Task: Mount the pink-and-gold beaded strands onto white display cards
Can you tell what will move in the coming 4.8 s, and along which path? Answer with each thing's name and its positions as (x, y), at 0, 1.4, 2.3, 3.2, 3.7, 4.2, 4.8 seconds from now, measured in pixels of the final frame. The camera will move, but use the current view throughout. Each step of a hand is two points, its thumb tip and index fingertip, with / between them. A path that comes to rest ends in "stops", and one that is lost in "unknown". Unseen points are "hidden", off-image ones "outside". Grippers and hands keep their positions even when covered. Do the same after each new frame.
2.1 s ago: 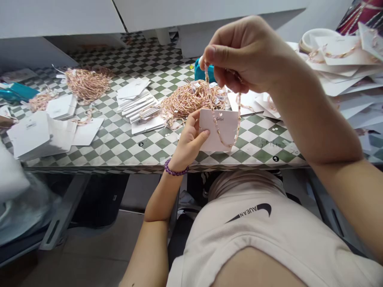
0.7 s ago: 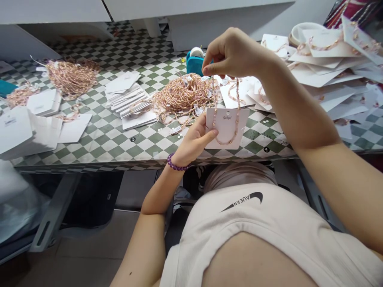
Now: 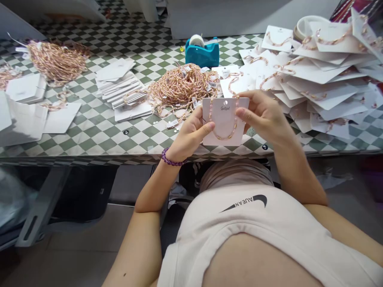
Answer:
white display card: (224, 121) (232, 117) (232, 116) (236, 123) (233, 117) (228, 119) (223, 115)
pink-and-gold beaded strand: (224, 128) (230, 126) (230, 127) (233, 133) (230, 128) stops
left hand: (218, 123)/(220, 105) (208, 112)/(203, 107) (206, 116)/(216, 105) (214, 121)/(220, 122) (202, 111)/(215, 107) (219, 123)/(220, 115) (213, 119)/(214, 112)

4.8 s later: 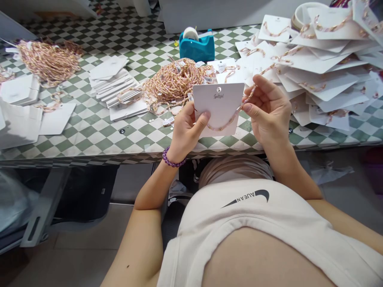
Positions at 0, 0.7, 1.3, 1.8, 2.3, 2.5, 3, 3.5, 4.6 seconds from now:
left hand: (208, 113)/(210, 107) (211, 117)/(212, 104) (214, 117)/(213, 114) (214, 116)/(212, 117) (214, 118)/(211, 119) (212, 118)/(210, 119) (214, 117)/(211, 114) (210, 115)/(210, 109) (222, 132)/(205, 86)
right hand: (243, 108)/(253, 79) (244, 106)/(244, 88) (246, 103)/(251, 89) (246, 106)/(243, 92) (248, 104)/(252, 88) (248, 103)/(254, 89) (245, 103)/(252, 91) (244, 99)/(244, 98) (224, 128)/(225, 106)

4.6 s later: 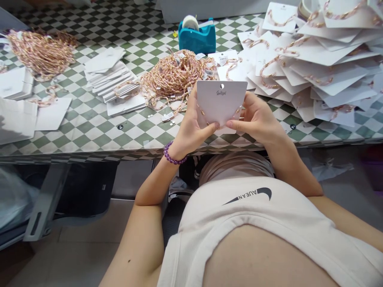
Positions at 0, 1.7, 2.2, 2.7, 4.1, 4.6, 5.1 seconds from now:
white display card: (221, 107) hidden hidden (292, 108) (219, 128) (223, 136) (223, 136)
pink-and-gold beaded strand: (223, 123) (249, 135) (273, 144) (236, 119) (219, 128) (218, 132) (221, 135)
left hand: (224, 127)/(206, 79) (217, 125)/(219, 112) (243, 153)/(240, 153) (195, 120)/(162, 95) (215, 121)/(210, 98) (204, 128)/(199, 121) (223, 148)/(223, 124)

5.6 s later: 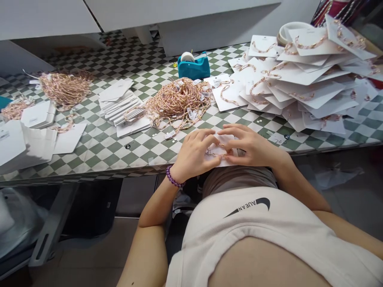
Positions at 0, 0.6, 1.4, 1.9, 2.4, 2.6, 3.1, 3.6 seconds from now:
right hand: (225, 155)/(224, 152) (224, 155)/(223, 150) (224, 152)/(226, 152) (224, 151)/(224, 150) (186, 31)/(199, 50) (194, 51)/(204, 58) (194, 50)/(198, 53) (210, 45)/(210, 48)

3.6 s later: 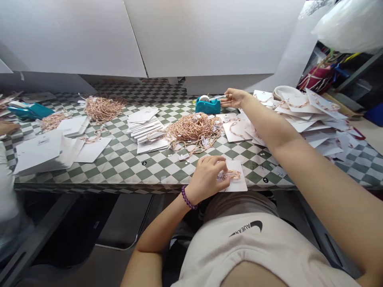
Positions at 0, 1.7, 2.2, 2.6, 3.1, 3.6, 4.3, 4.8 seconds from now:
piece of clear tape: (222, 97) (230, 93) (242, 161) (241, 166) (241, 161) (237, 163) (248, 162) (238, 152)
left hand: (228, 176)/(225, 175) (227, 174)/(225, 175) (228, 174)/(225, 174) (229, 173)/(225, 174) (229, 173)/(225, 174) (232, 172)/(228, 165) (220, 162)/(215, 162) (205, 176)/(203, 174)
right hand: (223, 93)/(223, 95) (232, 89)/(227, 95) (242, 168)/(249, 163) (242, 172)/(245, 167) (242, 167)/(245, 161) (248, 172)/(240, 167) (242, 178)/(247, 166) (239, 178)/(239, 154)

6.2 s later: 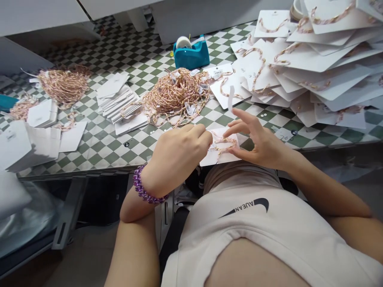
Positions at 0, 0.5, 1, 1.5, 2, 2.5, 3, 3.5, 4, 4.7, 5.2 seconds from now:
pink-and-gold beaded strand: (224, 145) (215, 144) (215, 144) (211, 147) (214, 148) (218, 146) (217, 142) (217, 145) (217, 141) (221, 144) (221, 142)
piece of clear tape: (231, 98) (200, 123) (200, 122) (198, 137) (202, 132) (204, 114) (203, 128) (206, 103) (209, 108) (223, 131) hidden
left hand: (201, 142)/(200, 148) (191, 151)/(189, 158) (192, 156)/(191, 162) (190, 157)/(190, 164) (200, 165)/(199, 169) (202, 142)/(201, 146) (195, 142)/(196, 146) (201, 139)/(202, 140) (222, 148)/(212, 128) (217, 146)/(215, 140) (215, 145)/(215, 142)
right hand: (231, 150)/(230, 110) (211, 145)/(197, 120) (213, 144)/(200, 121) (213, 145)/(194, 133) (217, 144)/(200, 127) (217, 137)/(207, 119) (213, 143)/(202, 128) (215, 140)/(208, 111) (217, 144)/(213, 117) (231, 143)/(224, 127) (224, 149)/(213, 134)

